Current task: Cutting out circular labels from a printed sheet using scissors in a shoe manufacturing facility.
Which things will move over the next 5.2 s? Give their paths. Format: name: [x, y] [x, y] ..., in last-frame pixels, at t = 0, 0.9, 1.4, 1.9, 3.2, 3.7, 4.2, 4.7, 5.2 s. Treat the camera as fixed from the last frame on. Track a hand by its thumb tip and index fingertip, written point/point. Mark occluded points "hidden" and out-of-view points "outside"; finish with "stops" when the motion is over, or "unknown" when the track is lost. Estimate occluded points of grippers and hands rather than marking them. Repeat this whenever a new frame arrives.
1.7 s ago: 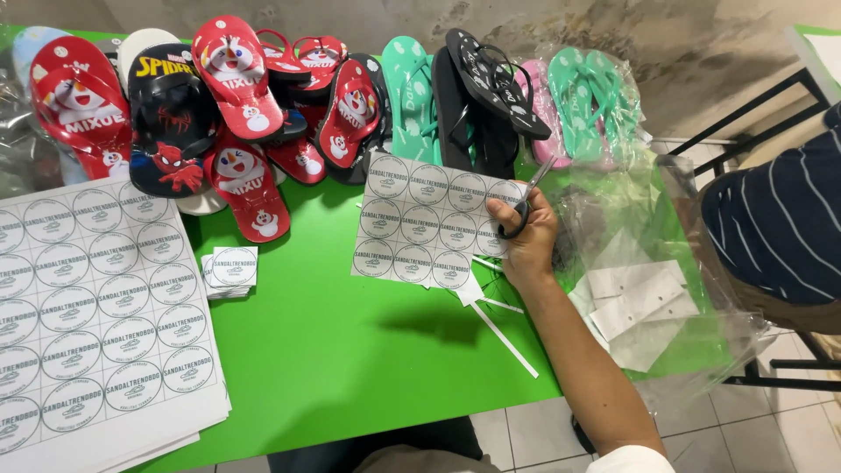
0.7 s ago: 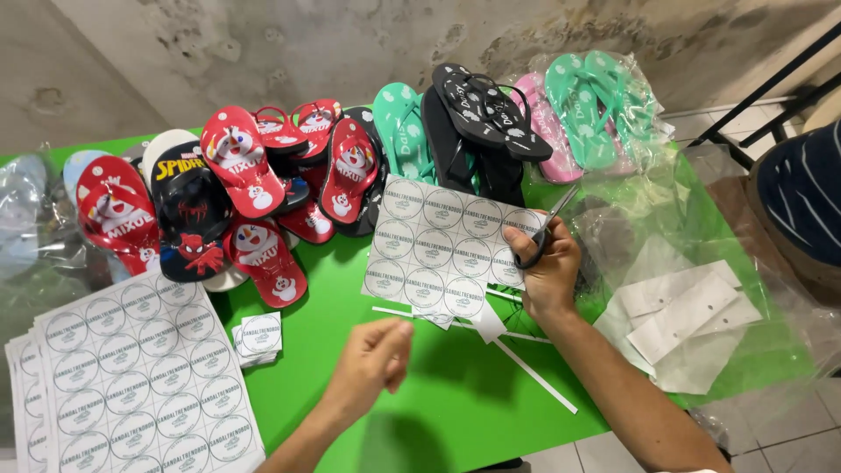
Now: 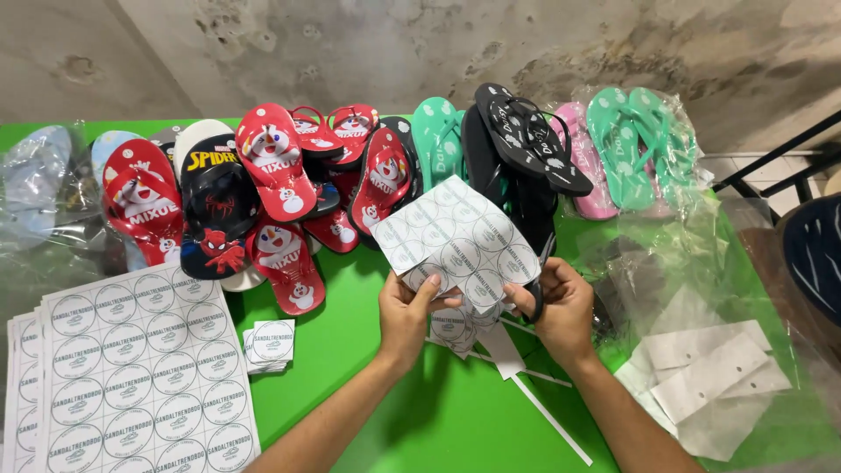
black-handled scissors: [539, 279] [492, 343] stops
left hand: [436, 276]/[431, 272] [449, 290]/[438, 278] [451, 292]/[437, 275] [451, 293]/[436, 276] [449, 293]/[438, 279] [452, 293]/[442, 282] stops
right hand: [501, 287]/[521, 267] [472, 360]/[489, 352] [474, 354]/[485, 349] [472, 353]/[484, 347] [475, 351]/[490, 349] [474, 351]/[490, 348] [473, 350]/[488, 347] stops

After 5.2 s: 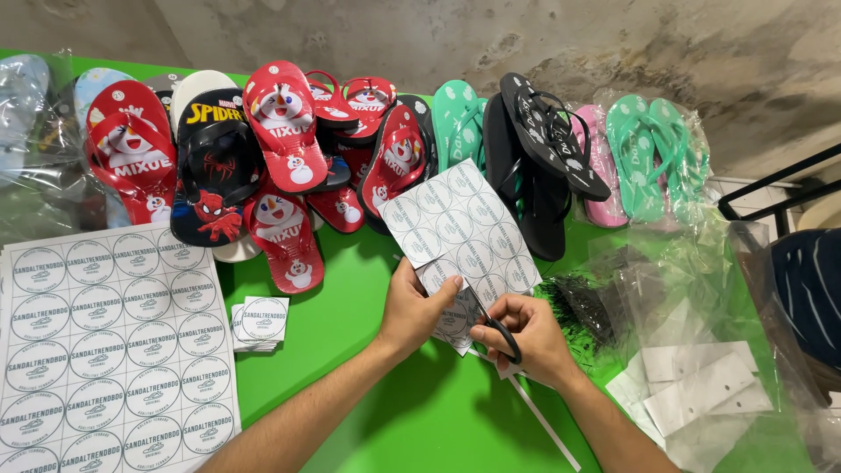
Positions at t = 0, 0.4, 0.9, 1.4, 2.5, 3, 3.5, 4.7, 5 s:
left hand: [460, 274]/[442, 263] [463, 273]/[442, 264] [465, 274]/[443, 263] [468, 275]/[445, 264] [470, 278]/[448, 266] [473, 279]/[450, 267] [473, 281]/[451, 270] [438, 272]/[441, 287] [440, 274]/[445, 288]

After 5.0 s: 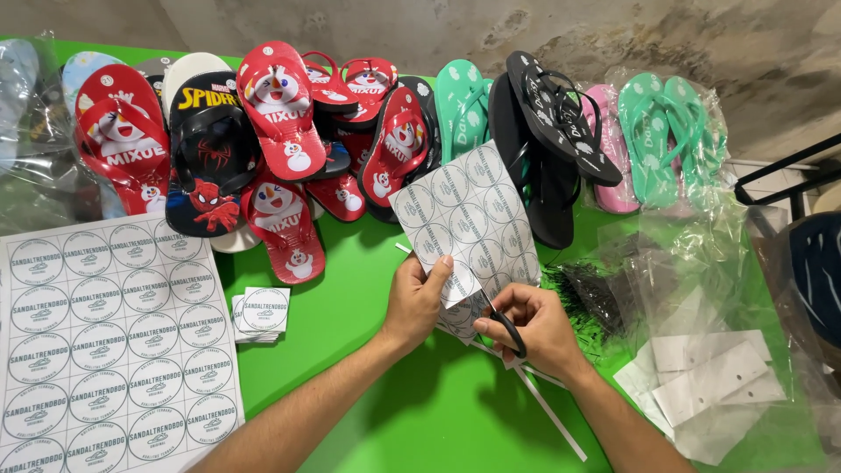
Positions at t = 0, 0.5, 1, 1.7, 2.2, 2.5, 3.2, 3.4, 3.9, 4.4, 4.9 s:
printed label sheet with a notched corner: [467, 223] [468, 224] [470, 221] [472, 223] [476, 223] stops

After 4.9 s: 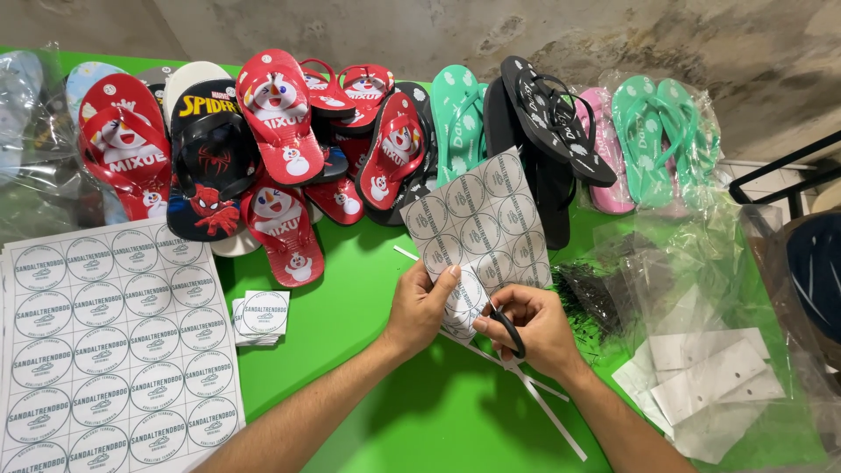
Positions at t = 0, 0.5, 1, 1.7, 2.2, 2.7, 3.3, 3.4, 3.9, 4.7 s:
printed label sheet with a notched corner: [478, 226] [481, 226] [482, 227] [479, 227] [481, 229] [485, 233] [473, 218] [470, 217] [451, 219] [456, 233]
black-handled scissors: [497, 314] [497, 314] [497, 313] [496, 312] [496, 313] [512, 294] [500, 302] [505, 303] [536, 281] [579, 260]
left hand: [453, 264]/[456, 276] [455, 265]/[457, 278] [455, 267]/[458, 279] [455, 265]/[458, 277] [455, 265]/[459, 275] [462, 272]/[465, 285] [454, 270]/[467, 280] [453, 267]/[463, 285] [451, 277]/[469, 278] [464, 301]/[471, 293]
right hand: [475, 326]/[483, 316] [476, 326]/[484, 316] [474, 324]/[484, 314] [473, 323]/[483, 313] [474, 325]/[482, 315] [485, 304]/[495, 282] [476, 310]/[490, 292] [480, 305]/[494, 288] [506, 278]/[540, 245] [529, 269]/[568, 237]

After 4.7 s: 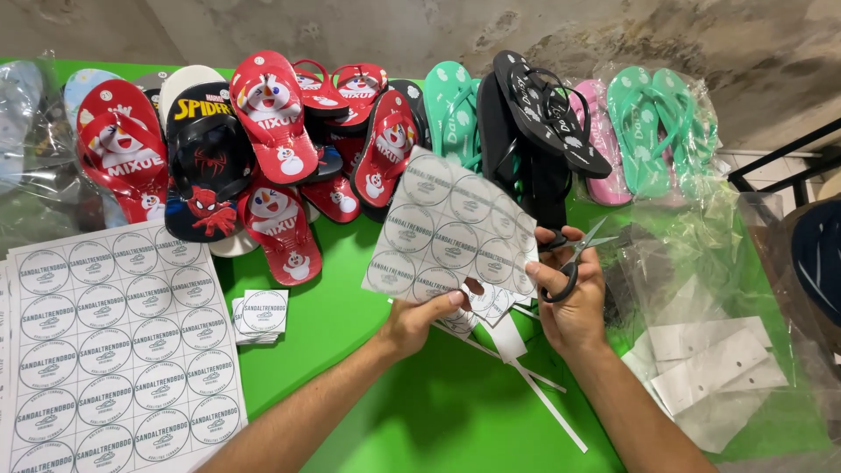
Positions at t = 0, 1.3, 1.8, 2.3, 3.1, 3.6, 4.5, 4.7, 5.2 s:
printed label sheet with a notched corner: [451, 230] [508, 242] [452, 209] [455, 203] [439, 187] [438, 189] [441, 195] stops
black-handled scissors: [574, 254] [639, 257] [587, 275] [517, 290] [486, 311] stops
left hand: [460, 297]/[467, 289] [462, 275]/[465, 249] [444, 250]/[443, 238] [431, 241]/[435, 228] [436, 240]/[434, 240] [450, 257]/[428, 243] [446, 257]/[421, 239] stops
right hand: [525, 264]/[564, 231] [583, 251]/[637, 233] [544, 272]/[595, 249] [487, 302]/[502, 270] [469, 330]/[474, 310] stops

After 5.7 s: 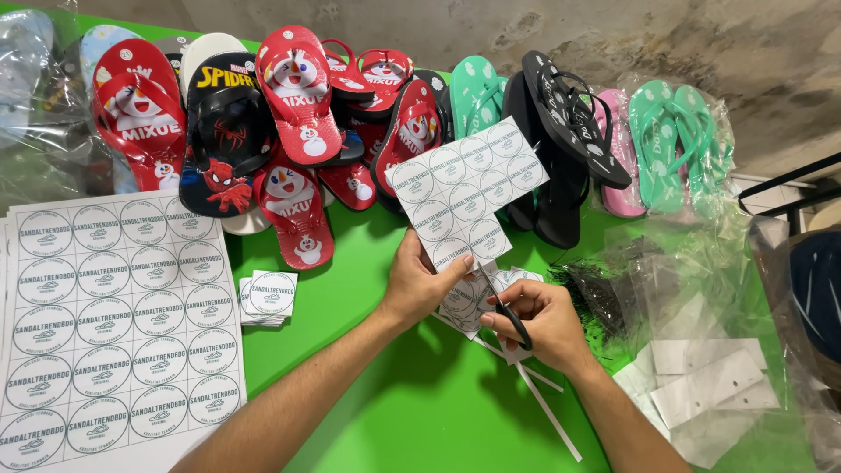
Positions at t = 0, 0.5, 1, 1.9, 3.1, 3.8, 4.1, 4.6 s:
left hand: [466, 256]/[445, 239] [471, 258]/[452, 243] [473, 258]/[455, 245] [477, 263]/[458, 250] [484, 265]/[464, 252] [464, 249]/[445, 238] [469, 256]/[448, 248] [474, 256]/[457, 251]

